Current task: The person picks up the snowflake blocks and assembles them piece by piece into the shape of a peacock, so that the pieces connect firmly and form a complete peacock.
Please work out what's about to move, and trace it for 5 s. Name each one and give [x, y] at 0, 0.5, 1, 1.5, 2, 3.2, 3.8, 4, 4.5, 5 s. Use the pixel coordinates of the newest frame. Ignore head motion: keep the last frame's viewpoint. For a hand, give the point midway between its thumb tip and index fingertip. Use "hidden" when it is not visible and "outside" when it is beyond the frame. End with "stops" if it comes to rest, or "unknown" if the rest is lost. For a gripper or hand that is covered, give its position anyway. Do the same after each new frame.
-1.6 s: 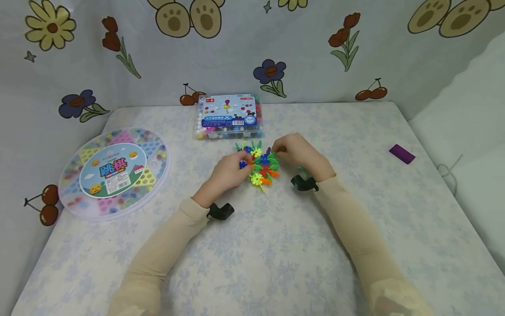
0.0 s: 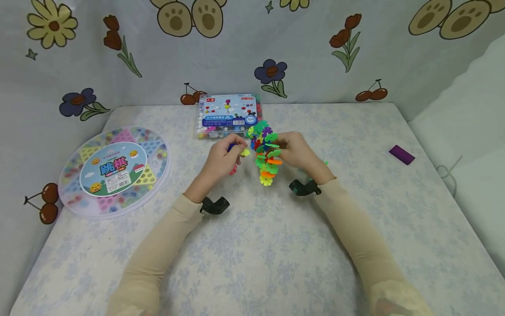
large multicolored snowflake block assembly: [263, 152] [266, 154] [265, 155] [257, 155] [254, 152] [252, 151] [242, 150] [243, 150] [246, 152] [252, 158]
small green, orange and blue snowflake block piece: [324, 164] [324, 164] [324, 164] [324, 164] [310, 173] [293, 166] [272, 150] [271, 149] [267, 152] [270, 156]
right hand: [274, 150] [274, 152] [270, 153] [281, 142] [311, 168] [296, 158] [283, 145] [283, 144] [275, 151] [277, 154]

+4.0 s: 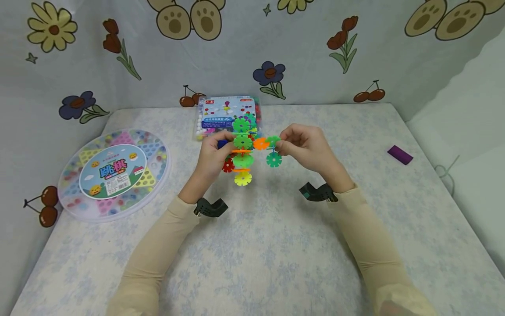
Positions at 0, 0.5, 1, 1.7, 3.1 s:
large multicolored snowflake block assembly: [242, 151] [245, 153] [252, 159] [261, 161] [261, 164]
small green, orange and blue snowflake block piece: [270, 149] [265, 153] [268, 156] [276, 162] hidden
left hand: [240, 142] [242, 144] [249, 148] [252, 160] [249, 152]
right hand: [282, 145] [274, 152] [276, 154] [279, 157] [281, 168]

